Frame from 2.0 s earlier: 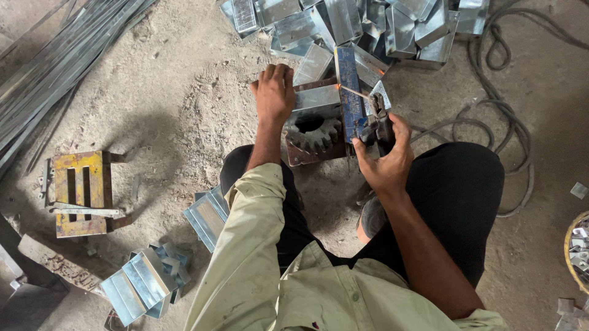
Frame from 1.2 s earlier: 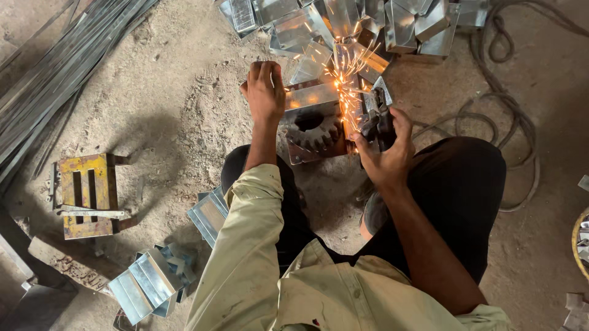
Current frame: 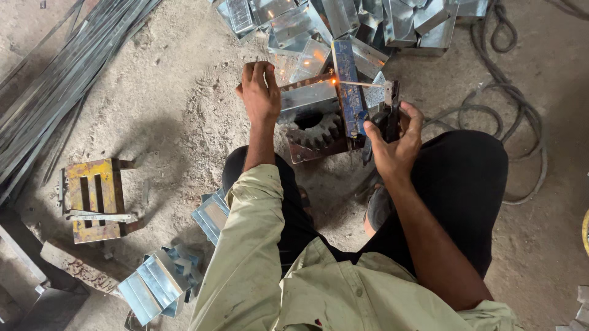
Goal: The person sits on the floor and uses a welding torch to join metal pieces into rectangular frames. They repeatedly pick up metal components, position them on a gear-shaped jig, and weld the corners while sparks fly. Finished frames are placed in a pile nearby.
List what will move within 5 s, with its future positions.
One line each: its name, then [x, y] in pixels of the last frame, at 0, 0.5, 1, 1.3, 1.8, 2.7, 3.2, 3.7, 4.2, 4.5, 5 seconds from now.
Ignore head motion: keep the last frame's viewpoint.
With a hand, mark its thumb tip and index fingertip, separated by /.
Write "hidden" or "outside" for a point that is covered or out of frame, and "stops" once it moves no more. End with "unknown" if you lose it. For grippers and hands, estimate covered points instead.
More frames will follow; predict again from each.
welding electrode holder with rod: [389, 113] [391, 112] [403, 109] [403, 108] [403, 109] [373, 119] [373, 118] [389, 113] stops
rectangular galvanized metal frame: [306, 97] [307, 98] [307, 98] [308, 95] [299, 61] [303, 86] [303, 85] [306, 85] [304, 87] [303, 93] [307, 100]
left hand: [268, 68]/[269, 68] [269, 64]/[271, 65] [259, 62]/[260, 59] [314, 102]/[297, 72] [298, 86]/[281, 75] [289, 92]/[289, 98] [269, 94]/[267, 97] [280, 92]/[286, 96] [294, 87]/[297, 87] [307, 90]/[304, 85] [305, 87]/[312, 81]
right hand: [367, 123]/[401, 103] [369, 123]/[401, 103] [382, 120]/[418, 101] [380, 119]/[417, 100] [380, 119]/[417, 100] [350, 135]/[382, 107] [351, 134]/[382, 106] [361, 127]/[397, 101] stops

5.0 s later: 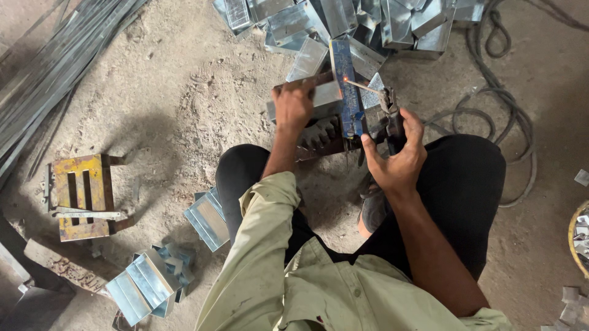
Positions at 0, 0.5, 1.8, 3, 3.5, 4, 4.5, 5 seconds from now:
welding electrode holder with rod: [391, 120] [382, 118] [391, 115] [373, 120] [374, 121] [396, 112] [394, 113] [398, 108]
rectangular galvanized metal frame: [306, 101] [312, 101] [308, 101] [303, 87] [303, 87] [303, 87] [291, 95] [270, 74]
left hand: [305, 87]/[312, 82] [299, 91]/[301, 73] [320, 113]/[311, 82] [273, 100]/[274, 103] [267, 99]/[269, 102] [272, 97]/[276, 102] [285, 87]/[287, 89] [274, 51]/[276, 52]
right hand: [363, 135]/[401, 108] [357, 134]/[393, 107] [363, 130]/[403, 104] [351, 137]/[383, 108] [352, 136]/[383, 107] [368, 127]/[409, 102] [365, 129]/[408, 102] [374, 121]/[413, 102]

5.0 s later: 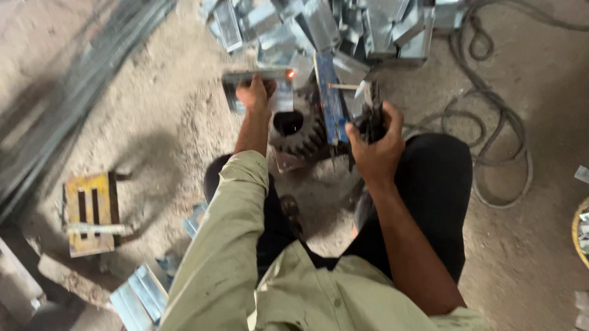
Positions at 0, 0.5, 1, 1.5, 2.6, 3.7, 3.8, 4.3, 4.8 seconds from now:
welding electrode holder with rod: [371, 112] [373, 121] [357, 119] [350, 118] [357, 114] [353, 117] [353, 117] [357, 114] [361, 111]
rectangular galvanized metal frame: hidden hidden [209, 212] [209, 200] [294, 100] [292, 105] [292, 105] [294, 102] [296, 99]
left hand: [260, 69]/[263, 70] [212, 117]/[200, 99] [218, 215]/[202, 220] [229, 193]/[231, 197] [284, 93]/[280, 88] [249, 85]/[245, 83] [249, 85]/[243, 81] [238, 83]/[238, 80] [306, 107]/[286, 76]
right hand: [351, 126]/[384, 105] [353, 136]/[383, 115] [338, 132]/[364, 109] [330, 131]/[359, 104] [335, 131]/[365, 103] [334, 132]/[363, 105] [335, 133]/[363, 106] [339, 131]/[365, 102] [340, 126]/[370, 101]

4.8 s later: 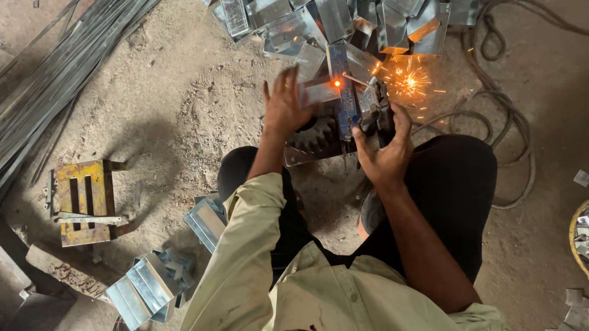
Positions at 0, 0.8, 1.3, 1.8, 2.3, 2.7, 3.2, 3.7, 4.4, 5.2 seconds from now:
welding electrode holder with rod: [381, 113] [373, 118] [365, 123] [366, 123] [366, 125] [384, 117] [386, 119] [383, 119] [373, 120] [369, 117]
rectangular galvanized metal frame: [310, 94] [297, 92] [298, 90] [298, 90] [298, 90] [298, 90] [303, 101] [294, 102] [307, 104] [307, 104]
left hand: [316, 102]/[298, 67] [295, 88]/[291, 86] [259, 105]/[260, 106] [250, 103]/[250, 105] [249, 102]/[249, 103] [262, 97]/[265, 101] [307, 90]/[302, 90] [303, 93]/[306, 87] [279, 75]/[274, 64] [263, 71]/[255, 58]
right hand: [356, 127]/[392, 103] [349, 136]/[382, 107] [345, 140]/[376, 109] [346, 140]/[376, 109] [349, 139]/[374, 110] [359, 130]/[395, 104] [359, 135]/[394, 108] [356, 135]/[391, 107] [349, 136]/[382, 109] [350, 134]/[379, 106]

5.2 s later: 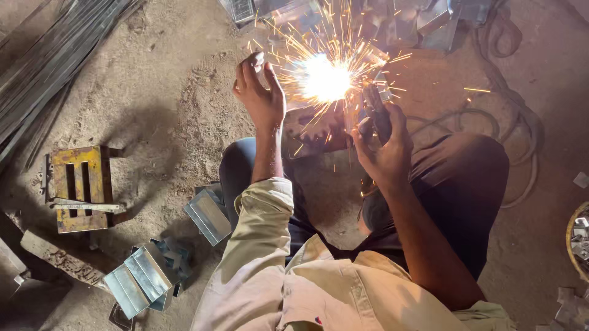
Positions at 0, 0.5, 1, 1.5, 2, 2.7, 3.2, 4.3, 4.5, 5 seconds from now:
welding electrode holder with rod: [375, 115] [388, 113] [389, 117] [375, 121] [375, 120] [377, 119] [402, 115] [400, 118] [393, 113] [386, 116]
rectangular galvanized metal frame: [311, 99] [311, 99] [303, 67] [307, 88] [309, 87] [309, 87] [309, 89] hidden hidden hidden
rectangular galvanized metal frame: [212, 215] [212, 215] [212, 215] [212, 215] [212, 215] [212, 215] [212, 215] [208, 217] [204, 213] [203, 196]
left hand: [267, 65]/[258, 52] [257, 66]/[250, 54] [313, 87]/[296, 84] [303, 85]/[300, 87] [270, 100]/[273, 103] [269, 100]/[272, 106] [281, 93]/[282, 98] [205, 190]/[209, 188] [215, 221]/[212, 223] [216, 193]/[210, 190]
right hand: [356, 132]/[387, 104] [362, 126]/[399, 100] [361, 130]/[400, 104] [353, 139]/[383, 110] [354, 138]/[383, 108] [358, 138]/[384, 108] [373, 127]/[413, 101] [377, 131]/[410, 106] [371, 127]/[400, 104] [367, 130]/[394, 105]

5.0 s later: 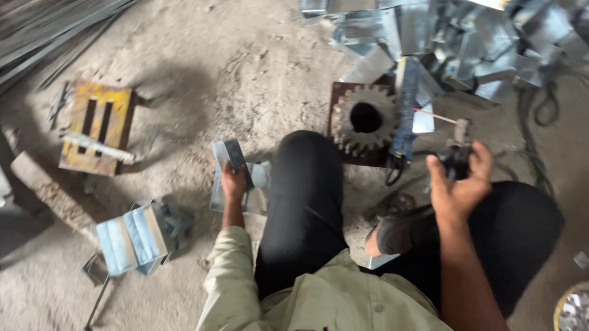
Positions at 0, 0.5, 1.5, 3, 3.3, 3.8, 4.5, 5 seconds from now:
welding electrode holder with rod: [458, 152] [472, 157] [463, 151] [476, 152] [466, 149] [452, 147] [447, 147] [474, 148]
rectangular galvanized metal frame: [232, 164] [389, 97] [400, 111] [378, 91] [371, 95] stops
left hand: [243, 165]/[237, 160] [387, 85]/[379, 90] [347, 61]/[347, 62] [386, 85]/[374, 85] [371, 92]/[359, 83] [352, 108]/[349, 112] [342, 112]/[338, 113] [348, 104]/[345, 108]
right hand: [433, 158]/[471, 144] [439, 161]/[488, 147] [431, 156]/[481, 143] [442, 156]/[492, 145] [434, 155]/[483, 141] [423, 156]/[470, 139] [424, 156]/[469, 140] [441, 152]/[490, 141]

